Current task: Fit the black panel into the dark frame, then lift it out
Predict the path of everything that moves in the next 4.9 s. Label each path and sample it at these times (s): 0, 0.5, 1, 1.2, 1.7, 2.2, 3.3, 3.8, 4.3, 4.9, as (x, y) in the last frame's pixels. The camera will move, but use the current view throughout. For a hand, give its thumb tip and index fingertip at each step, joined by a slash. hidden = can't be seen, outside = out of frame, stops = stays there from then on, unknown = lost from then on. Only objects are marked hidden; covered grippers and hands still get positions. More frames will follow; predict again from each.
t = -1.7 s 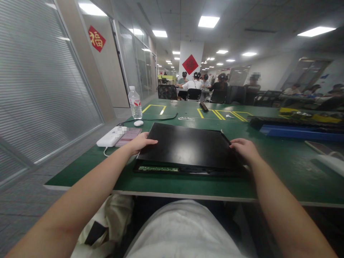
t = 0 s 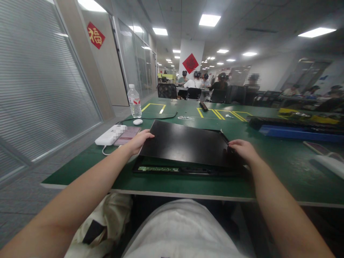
left hand: (155, 138)/(156, 132) (156, 136)/(158, 131) (157, 136)/(160, 128) (157, 136)/(160, 129) (157, 141)/(154, 136) (158, 143)/(154, 140) (155, 144)/(152, 142) (154, 141)/(153, 140) (156, 158)/(163, 144) (150, 167)/(165, 146)

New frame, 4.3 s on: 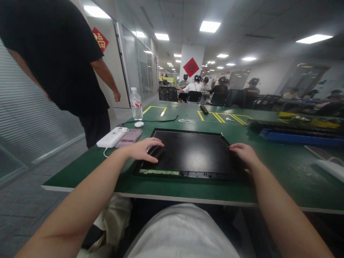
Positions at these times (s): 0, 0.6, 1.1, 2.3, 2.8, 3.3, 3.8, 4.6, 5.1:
left hand: (157, 161)/(164, 147) (151, 171)/(166, 150) (151, 170)/(168, 151) (151, 145)/(154, 140) (149, 145)/(154, 139) (150, 143)/(156, 134) (153, 140)/(153, 132) (157, 141)/(156, 134) (158, 138)/(157, 130)

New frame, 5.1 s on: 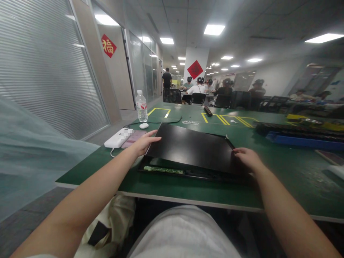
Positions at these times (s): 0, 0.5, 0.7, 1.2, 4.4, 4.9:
black flat panel: (193, 147) (193, 147) (193, 147) (192, 147) (248, 140) (245, 139)
left hand: (162, 140)/(161, 131) (162, 141)/(162, 130) (162, 141)/(162, 130) (162, 141)/(162, 131) (160, 148)/(163, 144) (160, 149)/(163, 144)
right hand: (236, 155)/(232, 152) (236, 155)/(232, 152) (236, 155)/(232, 152) (236, 155)/(232, 153) (271, 149)/(282, 149) unknown

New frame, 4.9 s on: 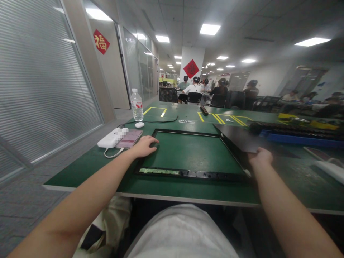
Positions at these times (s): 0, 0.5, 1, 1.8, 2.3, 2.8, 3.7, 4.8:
black flat panel: (240, 138) (237, 137) (237, 137) (238, 138) (231, 134) (222, 130) (192, 140) (185, 140)
left hand: (156, 148)/(159, 144) (156, 149)/(158, 144) (156, 149)/(159, 145) (156, 149)/(159, 145) (156, 149)/(159, 145) (154, 137)/(156, 133) (151, 130)/(155, 125) (150, 132)/(153, 126)

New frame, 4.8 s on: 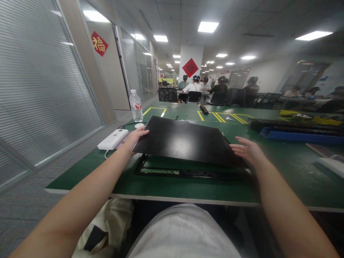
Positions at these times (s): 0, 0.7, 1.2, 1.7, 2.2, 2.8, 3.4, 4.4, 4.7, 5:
black flat panel: (185, 140) (187, 143) (190, 146) stops
left hand: (150, 132)/(152, 127) (154, 137)/(155, 132) (159, 141)/(157, 136) (159, 142)/(158, 138) (159, 142)/(158, 138) (159, 142)/(155, 137) stops
right hand: (238, 142)/(234, 138) (236, 143)/(234, 140) (238, 142)/(236, 141) (237, 142)/(233, 143) (235, 143)/(233, 144) stops

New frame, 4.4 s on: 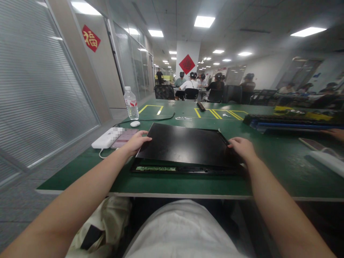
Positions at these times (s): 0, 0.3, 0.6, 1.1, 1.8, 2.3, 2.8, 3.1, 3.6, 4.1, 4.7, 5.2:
left hand: (153, 140)/(151, 134) (154, 140)/(151, 134) (154, 140)/(152, 134) (155, 138)/(153, 132) (154, 144)/(154, 141) (155, 146)/(153, 142) (155, 145)/(153, 143) (155, 144)/(152, 142) (155, 143)/(151, 140) (155, 143)/(153, 136) (151, 165)/(161, 147) (151, 165)/(163, 147)

